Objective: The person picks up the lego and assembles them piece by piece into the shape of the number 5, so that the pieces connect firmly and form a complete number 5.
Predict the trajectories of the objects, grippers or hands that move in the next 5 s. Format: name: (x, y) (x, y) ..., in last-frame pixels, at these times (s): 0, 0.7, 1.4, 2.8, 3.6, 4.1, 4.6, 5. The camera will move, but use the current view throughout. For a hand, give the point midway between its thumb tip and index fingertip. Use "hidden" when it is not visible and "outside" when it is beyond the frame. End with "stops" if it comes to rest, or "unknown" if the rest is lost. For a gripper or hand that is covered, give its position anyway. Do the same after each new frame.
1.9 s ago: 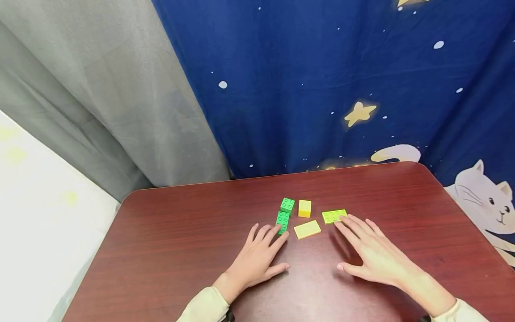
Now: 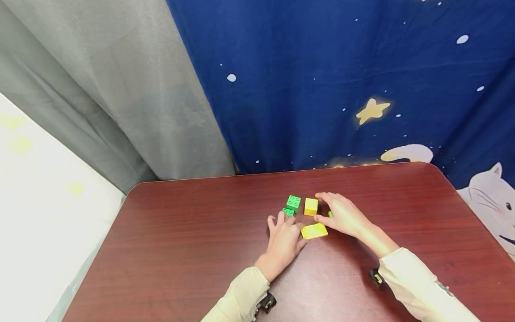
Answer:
flat yellow lego plate: (315, 231) (313, 246) (310, 250) (305, 257) stops
yellow square lego brick: (311, 207) (312, 208) (314, 214) (315, 246) (313, 250) stops
left hand: (301, 236) (299, 251) (297, 253) (292, 258) stops
right hand: (312, 207) (311, 210) (314, 215) (314, 248) (312, 252) stops

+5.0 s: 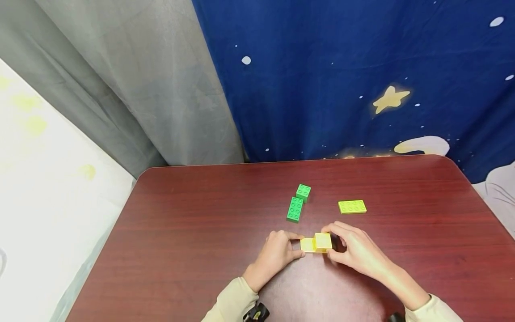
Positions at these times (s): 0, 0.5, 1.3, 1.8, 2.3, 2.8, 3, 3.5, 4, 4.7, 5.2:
right hand: (321, 245) (321, 244) (322, 244) (322, 244) (321, 245) (326, 246) (328, 244) (332, 242) (335, 233) (328, 226) (320, 222)

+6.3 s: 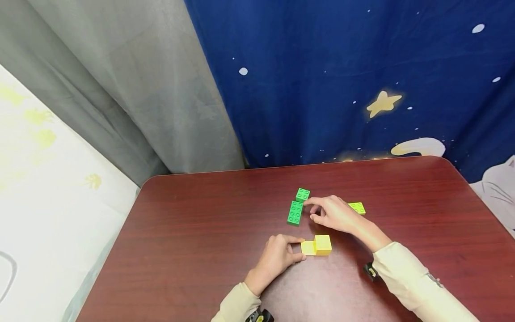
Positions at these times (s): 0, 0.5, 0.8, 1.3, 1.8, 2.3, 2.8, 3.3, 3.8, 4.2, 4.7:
long green lego brick: (295, 213) (295, 213) (295, 213) (295, 213) (294, 216) (301, 218) (306, 219) (313, 217) (316, 218) (316, 219) (317, 222)
right hand: (303, 212) (295, 206) (293, 206) (292, 208) (297, 213) (305, 219) (312, 222) (318, 220) (323, 222) (323, 223) (324, 227)

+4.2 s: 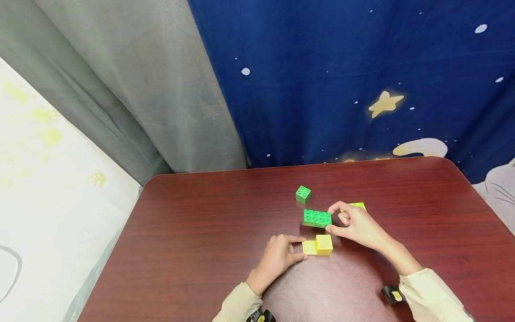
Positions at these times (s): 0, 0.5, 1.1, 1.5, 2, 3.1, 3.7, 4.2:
long green lego brick: (317, 218) (319, 222) (319, 229) (319, 234) (319, 236) stops
right hand: (324, 222) (326, 226) (326, 233) (327, 237) (326, 239) stops

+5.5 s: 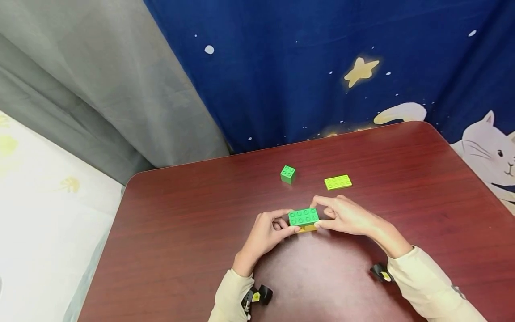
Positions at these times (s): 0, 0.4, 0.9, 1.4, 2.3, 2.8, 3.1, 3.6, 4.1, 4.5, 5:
long green lego brick: (303, 217) (304, 218) (301, 220) (297, 222) (285, 221) (286, 221) (289, 220) (289, 221) (290, 222) stops
green square lego brick: (288, 174) (288, 174) (288, 174) (288, 174) (288, 174) (288, 174) (288, 174) (288, 174) (288, 176) (290, 178) (298, 182)
right hand: (309, 220) (308, 221) (309, 221) (309, 223) (312, 203) (311, 197) (302, 191) (288, 180) (286, 183) (290, 185) (298, 188)

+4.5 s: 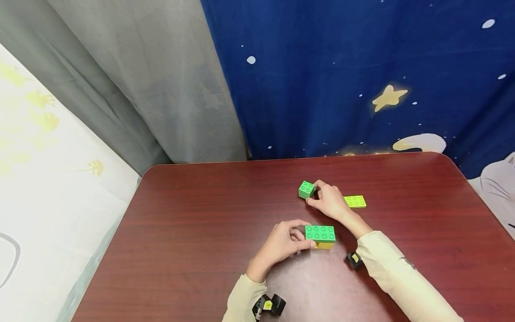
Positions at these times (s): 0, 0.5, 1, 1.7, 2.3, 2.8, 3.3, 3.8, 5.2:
green square lego brick: (307, 190) (315, 194) (321, 201) (319, 216) (316, 227) stops
left hand: (311, 237) (311, 237) (300, 219) (302, 221) stops
right hand: (306, 196) (314, 201) (321, 208) (318, 224) (315, 234) stops

